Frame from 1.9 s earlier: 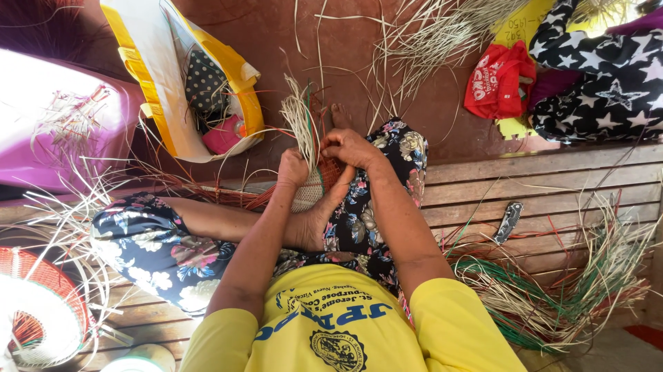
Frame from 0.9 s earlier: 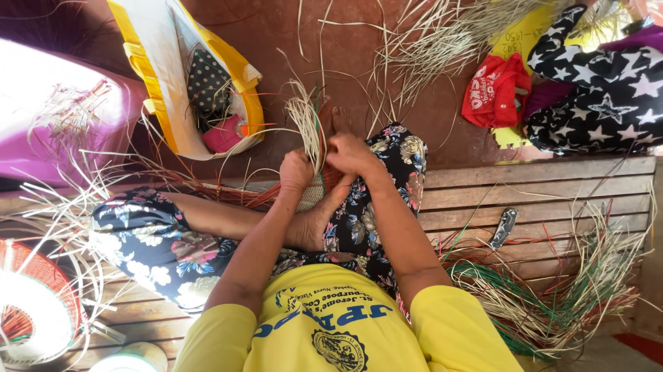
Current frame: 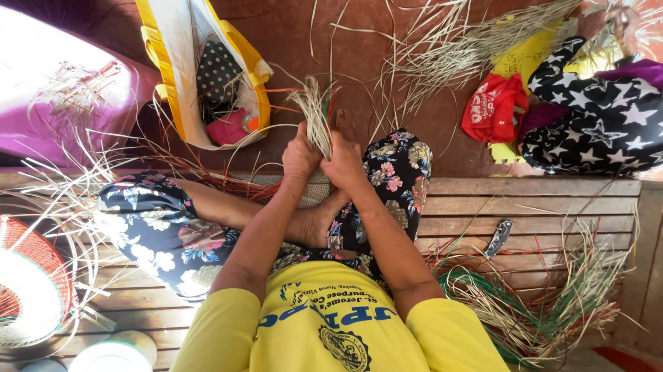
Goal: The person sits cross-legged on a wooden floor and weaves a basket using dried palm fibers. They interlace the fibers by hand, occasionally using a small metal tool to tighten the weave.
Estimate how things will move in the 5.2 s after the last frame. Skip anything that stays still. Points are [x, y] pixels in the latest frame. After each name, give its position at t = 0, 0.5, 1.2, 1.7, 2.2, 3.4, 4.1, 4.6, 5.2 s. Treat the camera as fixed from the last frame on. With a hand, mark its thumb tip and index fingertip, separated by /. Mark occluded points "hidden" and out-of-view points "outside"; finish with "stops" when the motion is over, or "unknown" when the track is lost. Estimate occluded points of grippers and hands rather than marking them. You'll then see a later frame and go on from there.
left hand: [321, 148]/[310, 129] [314, 126]/[308, 128] [337, 112]/[326, 90] [212, 76]/[218, 74] [214, 77]/[168, 74] [296, 172]/[288, 172] [343, 194]/[342, 175] [336, 190]/[340, 177] [374, 244]/[373, 208]
right hand: [326, 160]/[329, 136] [330, 184]/[330, 173] [343, 189]/[340, 188] [408, 275]/[402, 266] [422, 348]/[421, 354] [332, 158]/[332, 154] [325, 145]/[321, 137] [340, 131]/[342, 124] [377, 111]/[395, 111]

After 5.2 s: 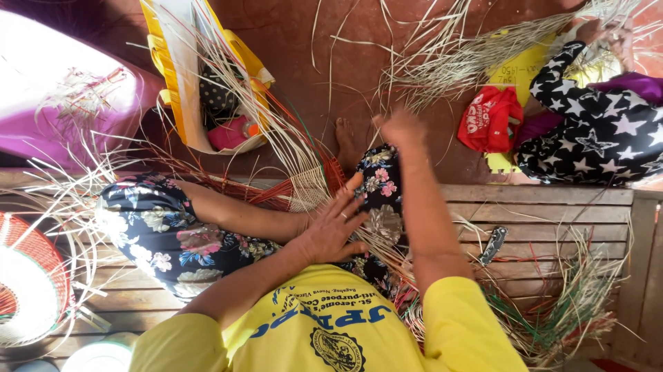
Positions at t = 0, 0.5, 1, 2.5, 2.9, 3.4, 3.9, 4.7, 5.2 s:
partly woven palm fiber basket: [315, 186] [314, 177] [313, 179] [327, 183] [326, 179] [326, 177] [322, 187] [324, 183] [322, 177]
left hand: [371, 249]/[371, 213] [327, 217]/[338, 199] [322, 205]/[324, 210] [338, 158]/[334, 158] [321, 150]/[319, 154] [337, 158]/[327, 152] [328, 154]/[321, 160] [335, 162]/[328, 160] [319, 150]/[317, 152]
right hand: [376, 118]/[394, 119] [322, 150]/[325, 154] [322, 153]/[325, 154] [256, 230]/[254, 234] [327, 146]/[335, 143] [399, 105]/[394, 108] [306, 148]/[299, 150] [383, 111]/[382, 112] [318, 149]/[323, 154]

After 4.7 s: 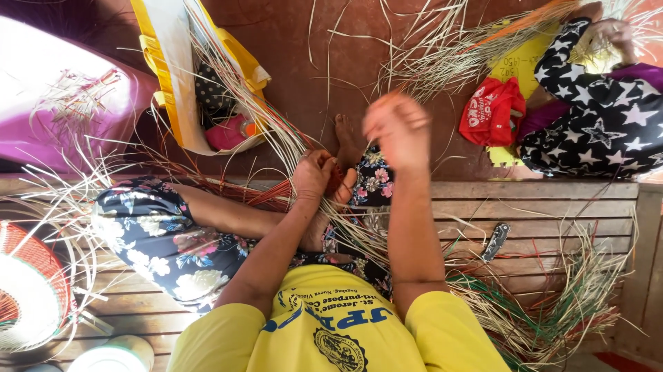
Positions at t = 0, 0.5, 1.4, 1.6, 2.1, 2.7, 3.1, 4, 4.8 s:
partly woven palm fiber basket: [323, 182] [322, 175] [324, 180] [323, 176] [320, 175] [310, 177] [312, 177] [311, 172] [308, 176]
left hand: [334, 160]/[327, 158] [318, 148]/[316, 150] [321, 156]/[319, 160] [320, 149]/[315, 152] [318, 148]/[310, 136] [279, 172]/[282, 173] [285, 177]/[287, 172] [198, 162]/[204, 156] [120, 249]/[114, 238]
right hand: [382, 110]/[380, 111] [316, 147]/[322, 152] [317, 134]/[313, 145] [317, 149]/[321, 156] [376, 109]/[373, 110] [327, 138]/[327, 137] [330, 147]/[330, 145] [325, 142]/[326, 141] [323, 146]/[325, 146]

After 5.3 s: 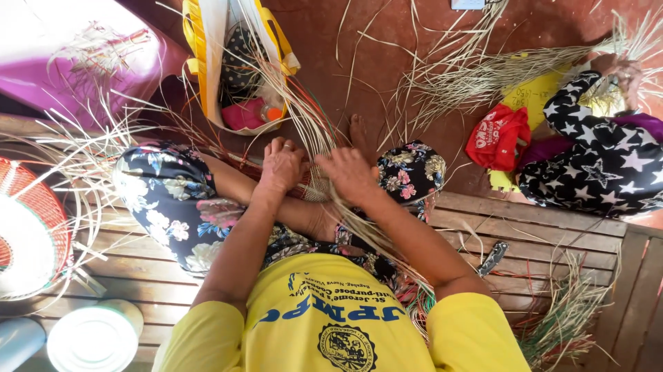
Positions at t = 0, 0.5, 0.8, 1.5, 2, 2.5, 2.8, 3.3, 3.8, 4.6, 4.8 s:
left hand: [307, 166]/[305, 156] [304, 168]/[302, 164] [307, 169]/[306, 167] [302, 168]/[297, 164] [306, 166]/[301, 164] [304, 166]/[301, 159] [305, 167]/[304, 163] [306, 168]/[297, 163] stops
right hand: [333, 181]/[324, 160] [321, 101]/[330, 59] [338, 172]/[338, 161] [310, 175]/[317, 173] [310, 171]/[323, 169] [310, 169]/[322, 167] [312, 164]/[330, 165] [314, 173]/[324, 169] [312, 169]/[324, 167] stops

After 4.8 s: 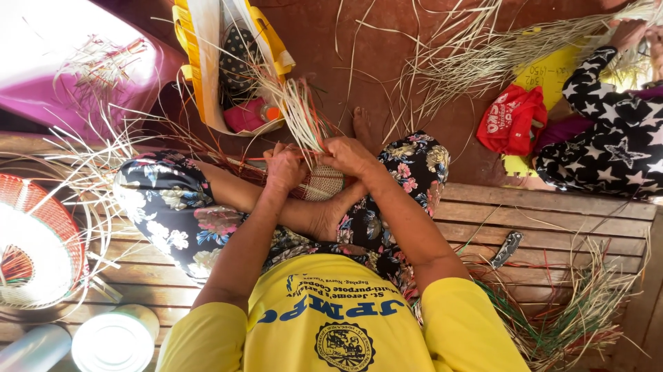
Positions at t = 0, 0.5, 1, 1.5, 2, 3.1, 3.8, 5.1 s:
left hand: [305, 164]/[301, 165] [302, 161]/[301, 162] [306, 163]/[304, 161] [307, 165]/[305, 163] [310, 162]/[308, 163] [311, 159]/[305, 162] [312, 163]/[305, 164] [318, 160]/[307, 164]
right hand: [316, 163]/[328, 160] [316, 165]/[327, 160] [313, 160]/[328, 158] [318, 155]/[328, 155] [324, 161]/[334, 158] [324, 165]/[337, 158] [327, 165]/[336, 157] [330, 165]/[340, 159]

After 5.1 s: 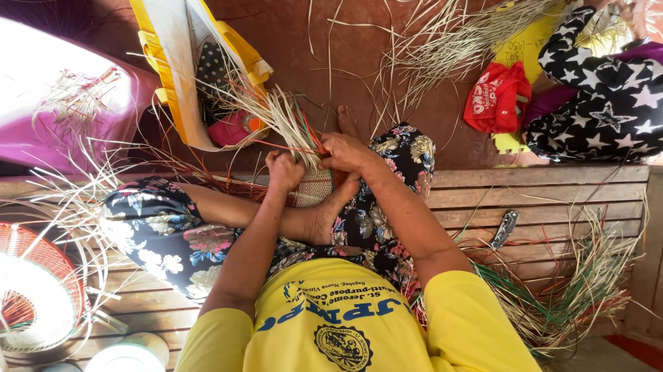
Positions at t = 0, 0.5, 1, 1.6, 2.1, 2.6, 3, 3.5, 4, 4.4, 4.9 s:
right hand: [316, 165]/[326, 158] [313, 159]/[326, 155] [309, 152]/[319, 149] [316, 151]/[324, 148] [321, 164]/[331, 155] [316, 156]/[325, 152] [312, 151]/[317, 144] [321, 161]/[328, 157] [316, 148]/[324, 144] [324, 160]/[328, 154] [322, 157]/[324, 153]

